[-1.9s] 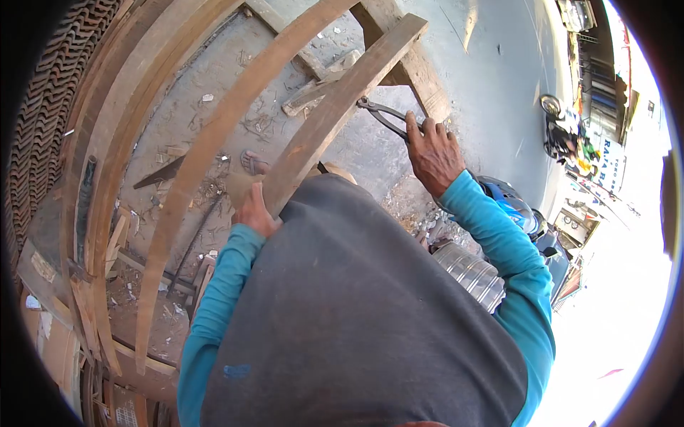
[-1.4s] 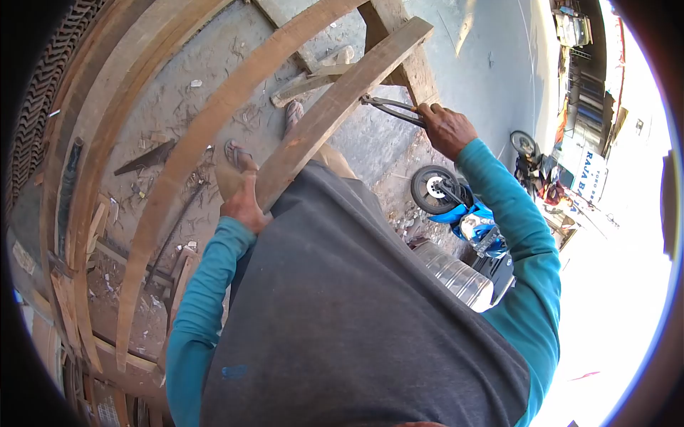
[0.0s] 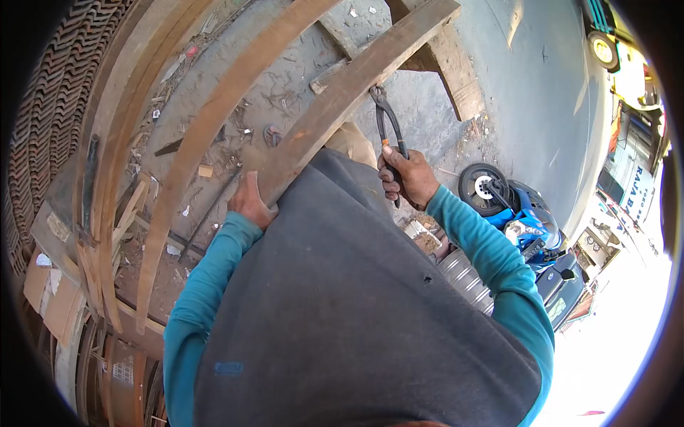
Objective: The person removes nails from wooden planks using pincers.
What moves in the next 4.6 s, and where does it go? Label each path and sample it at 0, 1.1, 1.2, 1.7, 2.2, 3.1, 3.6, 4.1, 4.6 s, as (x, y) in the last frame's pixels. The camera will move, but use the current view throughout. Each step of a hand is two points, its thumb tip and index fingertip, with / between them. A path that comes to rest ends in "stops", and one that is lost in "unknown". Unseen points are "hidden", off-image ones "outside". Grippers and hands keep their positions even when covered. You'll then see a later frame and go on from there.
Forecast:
black metal pincers: (389, 133) (388, 134) (393, 133) (400, 124) (401, 123) (409, 118) (416, 114) (414, 110) (416, 104)
long wooden plank: (294, 149) (292, 148) (293, 148) (297, 148) (297, 146) (295, 144) (289, 146) (283, 160) (291, 175)
left hand: (273, 202)/(256, 172) (273, 204)/(254, 172) (273, 205)/(254, 173) (272, 205)/(254, 171) (274, 206)/(255, 166) (273, 206)/(249, 165) (223, 215)/(226, 210) (225, 214)/(229, 212) (228, 221)/(228, 218)
right hand: (385, 148)/(384, 170) (389, 146)/(378, 158) (401, 141)/(389, 155) (413, 131)/(396, 141) (409, 140)/(400, 145) (416, 131)/(409, 140) (432, 131)/(416, 132) (437, 135)/(438, 135) (444, 121)/(444, 123)

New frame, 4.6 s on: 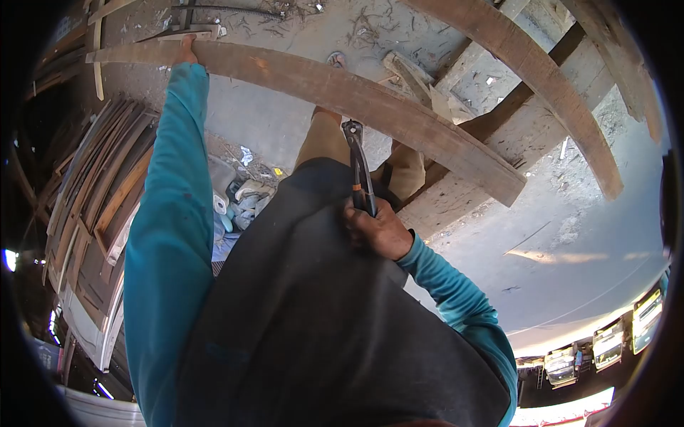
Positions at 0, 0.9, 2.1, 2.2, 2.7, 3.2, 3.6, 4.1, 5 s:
black metal pincers: (360, 174) (328, 164) (299, 148) (294, 140) (300, 162) (300, 171) (297, 158) (293, 145) (303, 161)
long wooden plank: (265, 67) (281, 52) (273, 56) (268, 57) (274, 56) (273, 54) (273, 52) (274, 54) (265, 41)
left hand: (190, 35)/(196, 32) (195, 30)/(208, 29) (192, 61)/(200, 35) (193, 62)/(200, 35) (195, 45)/(205, 31) (195, 50)/(202, 30) (192, 58)/(201, 35) (192, 60)/(204, 31) (215, 15)/(223, 29)
right hand: (348, 214)/(349, 214) (308, 184)/(305, 167) (272, 142)/(258, 148) (269, 134)/(256, 138) (284, 172)/(285, 157) (281, 198)/(277, 184) (268, 168)/(256, 177) (264, 147)/(253, 150) (257, 145)/(276, 138)

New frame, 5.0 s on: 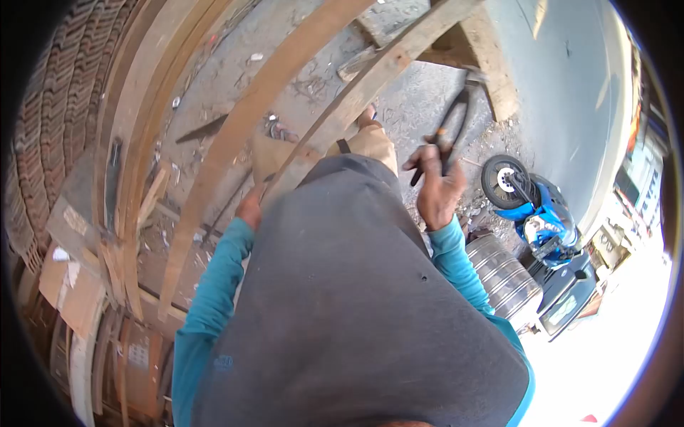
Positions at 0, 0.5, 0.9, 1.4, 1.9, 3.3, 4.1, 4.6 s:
black metal pincers: (452, 122) (368, 133) (350, 160) (366, 202) (375, 210) (324, 255) (306, 263) (296, 271)
long wooden plank: (307, 152) (286, 162) (265, 171) (280, 196) (286, 210) (260, 235) (252, 239) (252, 250)
left hand: (258, 183)/(274, 184) (278, 207)/(269, 180) (268, 202)/(251, 163) (282, 216)/(268, 191) (290, 218)/(288, 200) (260, 265)/(239, 237) (255, 266)/(236, 236) (256, 273)/(233, 247)
right hand: (429, 148)/(424, 140) (372, 165)/(383, 169) (352, 188)/(363, 191) (382, 229)/(370, 211) (397, 232)/(377, 211) (336, 274)/(331, 260) (317, 279)/(309, 261) (297, 282)/(299, 285)

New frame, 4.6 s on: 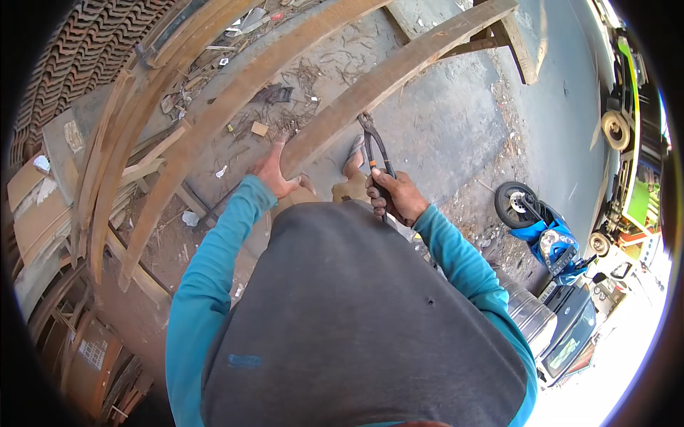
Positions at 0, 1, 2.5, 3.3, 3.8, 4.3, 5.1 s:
black metal pincers: (376, 153) (349, 152) (393, 140) (396, 124) (402, 112) (397, 130) (392, 143)
long wooden plank: (310, 141) (311, 139) (301, 150) (324, 134) (327, 135) (317, 140) (303, 146)
left hand: (302, 180)/(285, 134) (300, 178)/(281, 141) (284, 188)/(278, 141) (286, 189)/(268, 156) (283, 192)/(264, 162) (283, 189)/(267, 157) (287, 187)/(270, 154)
right hand: (374, 171)/(372, 183) (334, 165)/(318, 172) (402, 166)/(405, 164) (423, 139)/(422, 132) (427, 114)/(416, 110) (418, 146)/(401, 143) (414, 164)/(390, 161)

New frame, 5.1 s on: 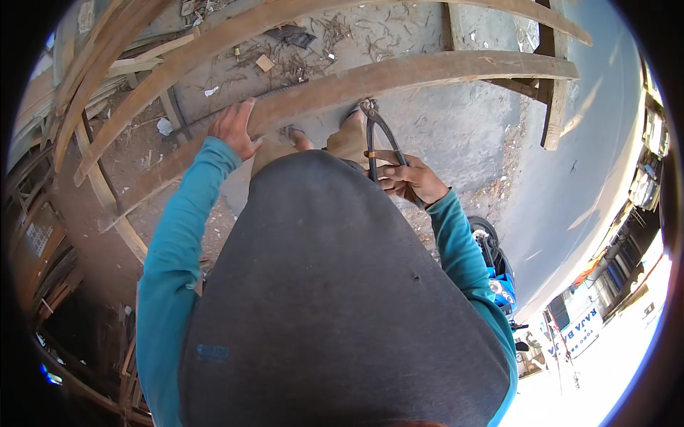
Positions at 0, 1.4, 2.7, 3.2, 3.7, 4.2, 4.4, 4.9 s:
black metal pincers: (382, 140) (347, 132) (367, 145) (329, 122) (385, 112) (360, 75) (333, 95) (237, 159)
long wooden plank: (291, 102) (282, 107) (288, 104) (277, 101) (275, 89) (244, 84) (210, 102) (194, 125)
left hand: (258, 138)/(253, 98) (255, 139)/(251, 103) (256, 139)/(251, 103) (252, 130)/(251, 90) (241, 118)/(253, 92) (229, 108)/(230, 78) (181, 124)/(173, 89) (180, 151)/(172, 124)
right hand: (393, 173)/(371, 156) (328, 150)/(323, 161) (366, 166)/(353, 171) (306, 133)/(294, 143) (362, 128)/(370, 119) (349, 97)/(352, 109) (319, 110)/(320, 121) (233, 191)/(240, 163)

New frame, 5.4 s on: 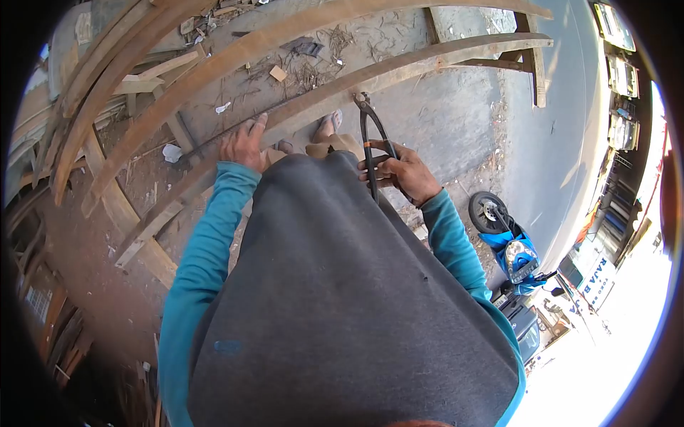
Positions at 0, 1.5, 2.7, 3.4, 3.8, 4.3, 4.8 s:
black metal pincers: (375, 137) (358, 146) (437, 103) (395, 78) (374, 80) (347, 94) (348, 107)
long wooden plank: (291, 114) (282, 130) (279, 113) (286, 105) (287, 103) (264, 118) (232, 136)
left hand: (263, 150)/(265, 116) (261, 153)/(272, 115) (259, 143)/(260, 112) (259, 140)/(257, 108) (259, 137)/(257, 107) (259, 141)/(246, 107) (176, 202)/(154, 182)
right hand: (387, 165)/(369, 145) (352, 159)/(348, 177) (419, 115)/(407, 117) (377, 100)/(374, 109) (361, 116)/(363, 123) (348, 116)/(354, 123) (343, 125)/(348, 139)

